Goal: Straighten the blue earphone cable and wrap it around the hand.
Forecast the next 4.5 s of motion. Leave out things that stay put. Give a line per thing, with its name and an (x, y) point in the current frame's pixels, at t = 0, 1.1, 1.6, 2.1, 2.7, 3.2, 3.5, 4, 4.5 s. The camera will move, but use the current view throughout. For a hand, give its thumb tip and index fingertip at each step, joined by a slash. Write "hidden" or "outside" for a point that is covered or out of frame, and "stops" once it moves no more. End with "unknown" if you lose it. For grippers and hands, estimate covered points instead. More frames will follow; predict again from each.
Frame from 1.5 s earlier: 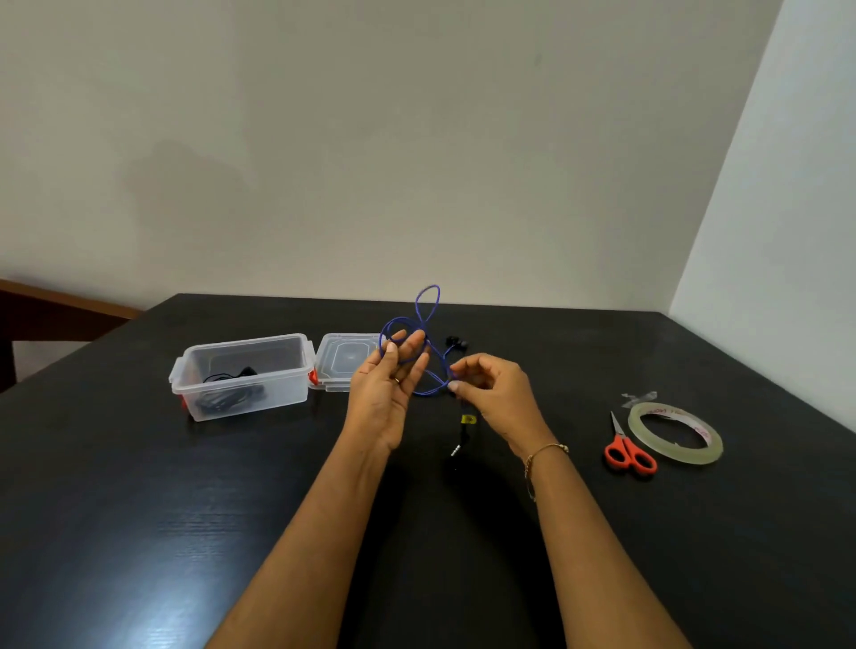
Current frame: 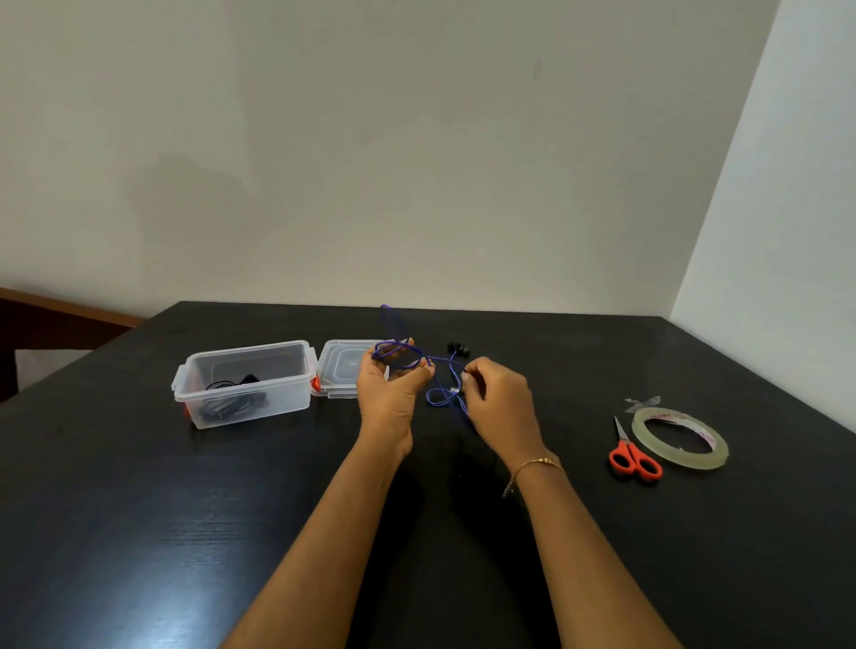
blue earphone cable: (435, 364) (432, 359) (467, 389) (467, 388) (455, 394) (470, 381) (465, 388) (454, 389) (463, 402)
left hand: (429, 365)/(405, 338) (393, 338)/(410, 365) (418, 382)/(405, 332) (402, 351)/(406, 347) (444, 357)/(457, 364) (427, 367)/(425, 316) (423, 332)/(448, 346) (435, 364)/(440, 362) (446, 362)/(464, 358)
right hand: (467, 372)/(462, 376) (430, 380)/(454, 367) (516, 358)/(503, 359) (453, 420)/(492, 425) (461, 362)/(448, 369) (501, 341)/(478, 348) (464, 353)/(443, 360) (460, 356)/(458, 356) (512, 355)/(514, 357)

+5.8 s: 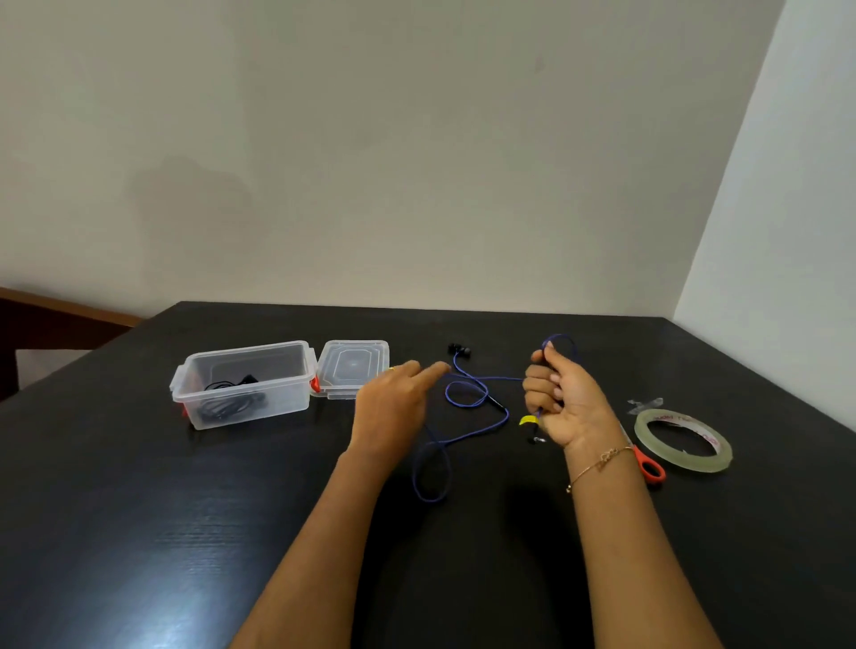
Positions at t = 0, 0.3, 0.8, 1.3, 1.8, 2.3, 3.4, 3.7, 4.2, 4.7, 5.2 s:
blue earphone cable: (475, 399) (460, 397) (466, 405) (456, 404) (419, 425) (453, 440) (434, 428) (437, 436) (400, 408) (406, 436) (426, 458)
left hand: (419, 389)/(442, 367) (344, 366)/(349, 353) (422, 430)/(453, 365) (435, 374)/(440, 383) (252, 420)/(254, 421) (456, 415)/(444, 427) (365, 412)/(361, 404) (340, 378)/(291, 363) (317, 435)/(267, 428) (348, 414)/(347, 396) (304, 416)/(321, 373)
right hand: (543, 343)/(537, 357) (542, 365)/(529, 372) (495, 344)/(479, 362) (477, 339)/(433, 350) (400, 460)/(408, 463) (465, 442)/(470, 445) (538, 406)/(538, 410) (526, 411)/(514, 414) (501, 407)/(492, 424) (478, 401)/(477, 417) (341, 458)/(338, 444)

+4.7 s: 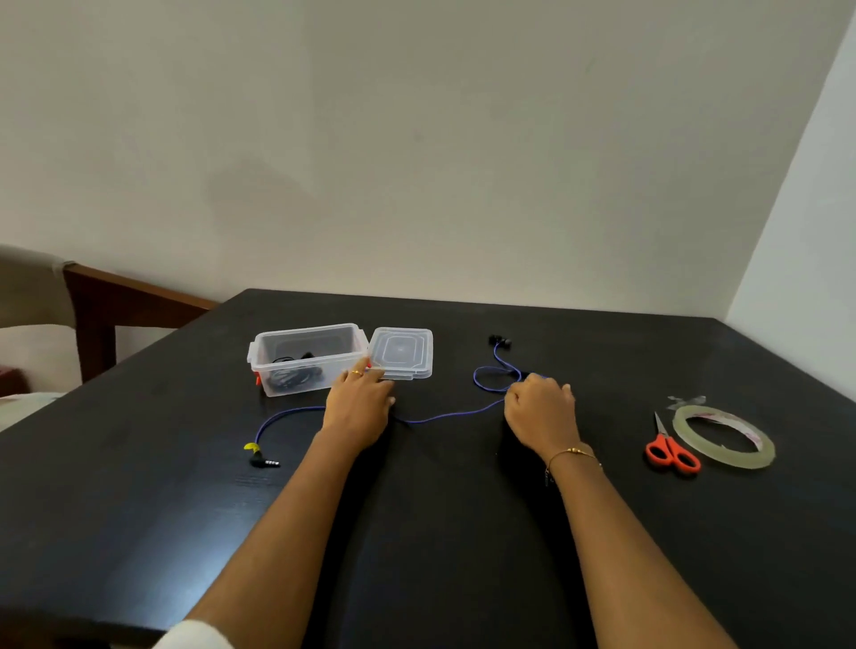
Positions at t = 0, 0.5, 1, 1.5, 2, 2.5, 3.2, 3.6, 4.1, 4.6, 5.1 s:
blue earphone cable: (448, 415) (466, 435) (421, 376) (440, 383) (444, 393) (442, 397) (448, 400) (449, 407) (451, 454) (460, 377) (395, 372)
left hand: (396, 392)/(396, 376) (358, 391)/(373, 354) (378, 386)/(383, 377) (377, 337)/(423, 363) (428, 387)/(428, 404) (340, 361)/(350, 365) (323, 364)/(329, 373) (312, 398)/(294, 404) (359, 370)/(358, 367) (412, 369)/(421, 374) (480, 366)/(482, 357)
right hand: (516, 386)/(514, 402) (390, 428)/(387, 417) (451, 390)/(427, 373) (461, 384)/(439, 379) (479, 392)/(452, 384) (468, 398)/(456, 401) (493, 407)/(485, 413) (507, 403)/(496, 410) (490, 396)/(483, 402) (498, 393)/(483, 389) (469, 389)/(464, 378)

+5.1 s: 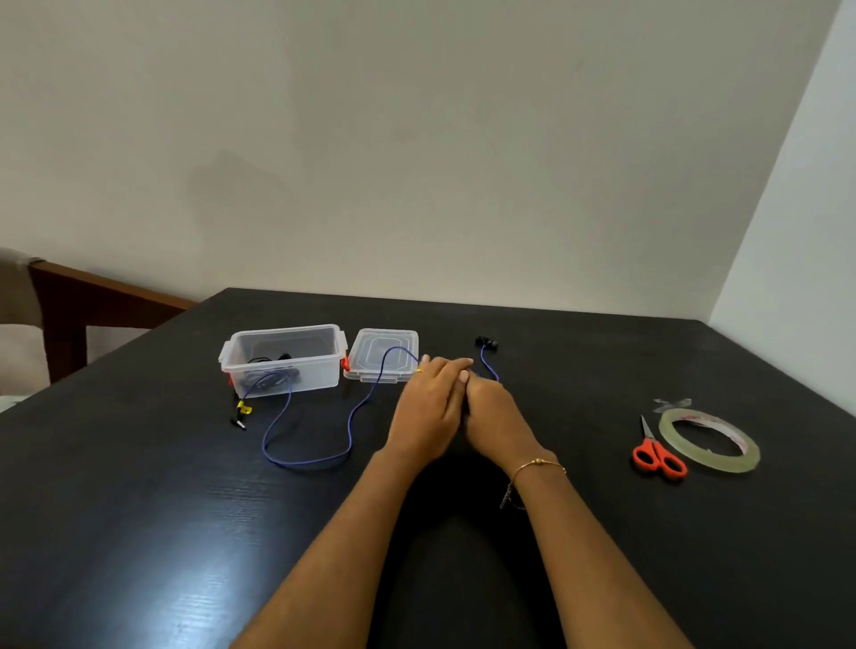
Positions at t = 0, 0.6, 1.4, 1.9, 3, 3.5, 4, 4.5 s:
blue earphone cable: (379, 377) (420, 385) (379, 438) (376, 431) (441, 429) (420, 430) (417, 417) (473, 395)
left hand: (466, 371)/(468, 361) (381, 370)/(390, 392) (471, 394)/(466, 358) (463, 402)/(457, 410) (358, 363)/(369, 353) (341, 412)/(359, 411) (385, 453)/(379, 441) (376, 361)/(341, 382)
right hand: (455, 394)/(450, 383) (539, 395)/(536, 389) (484, 399)/(469, 399) (490, 379)/(487, 407) (368, 430)/(373, 424) (343, 405)/(340, 416) (455, 388)/(433, 391) (531, 399)/(525, 401)

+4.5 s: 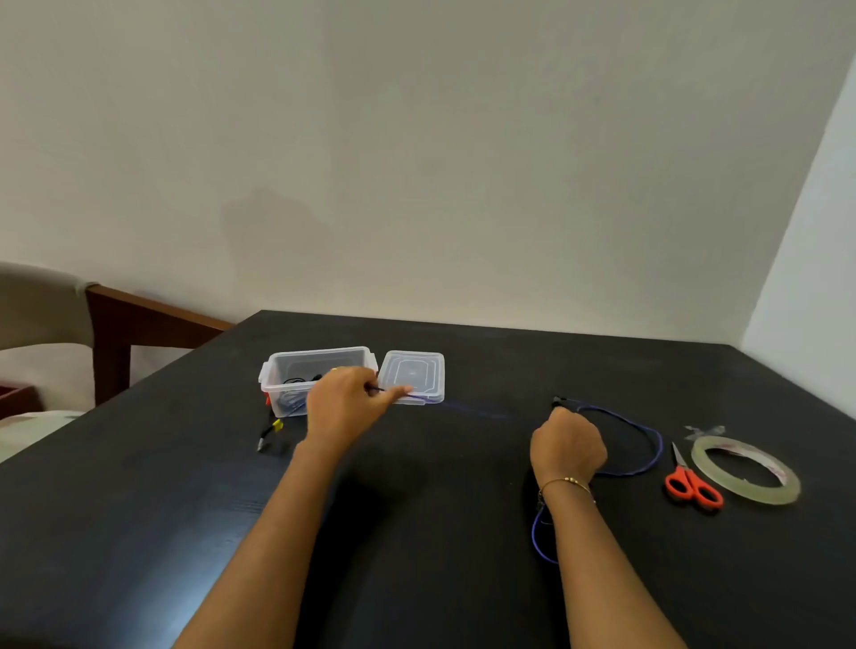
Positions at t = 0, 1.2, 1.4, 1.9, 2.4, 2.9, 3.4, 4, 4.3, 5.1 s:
blue earphone cable: (502, 416) (545, 420) (590, 408) (581, 408) (588, 408) (582, 407) (577, 424) (528, 437) (536, 449) (576, 458)
left hand: (409, 381)/(375, 401) (425, 342)/(427, 328) (405, 350)/(414, 337) (459, 378)/(477, 408) (432, 344)/(447, 342) (429, 354)/(442, 365) (487, 374)/(483, 397) (383, 336)/(391, 326) (392, 342)/(411, 339) (473, 364)/(474, 387)
right hand: (560, 421)/(553, 424) (453, 405)/(449, 404) (429, 422)/(425, 414) (480, 378)/(475, 375) (466, 404)/(458, 405) (467, 399)/(456, 403) (517, 387)/(499, 374) (422, 416)/(430, 421) (430, 412)/(438, 426) (483, 378)/(475, 387)

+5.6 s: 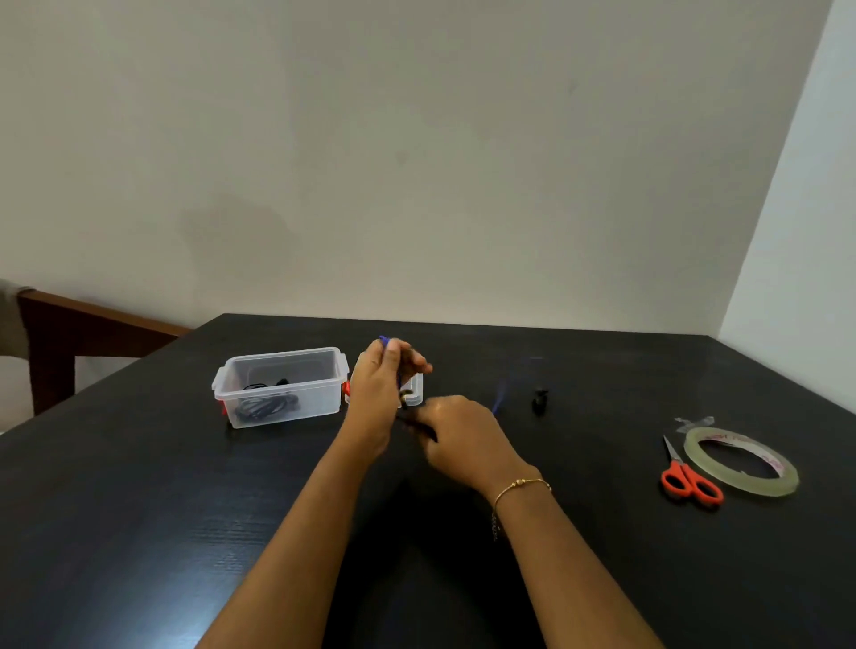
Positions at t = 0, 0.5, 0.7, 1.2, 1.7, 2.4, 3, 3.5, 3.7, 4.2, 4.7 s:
blue earphone cable: (421, 426) (446, 398) (438, 405) (444, 402) (388, 379) (440, 402) (400, 379) (425, 377) (430, 392) (419, 411) (417, 421)
left hand: (391, 339)/(412, 349) (440, 385)/(446, 419) (447, 379)/(445, 417) (440, 352)/(418, 382) (354, 332)/(370, 332) (446, 374)/(455, 418) (361, 327)/(377, 335) (427, 354)/(434, 388) (427, 343)/(437, 398) (437, 373)/(428, 419) (450, 371)/(457, 395)
right hand: (406, 418)/(396, 411) (449, 386)/(438, 365) (447, 387)/(438, 363) (444, 365)/(428, 375) (390, 434)/(388, 436) (465, 371)/(459, 366) (409, 416)/(404, 427) (436, 389)/(426, 380) (430, 390)/(421, 365) (430, 398)/(415, 388) (443, 371)/(430, 377)

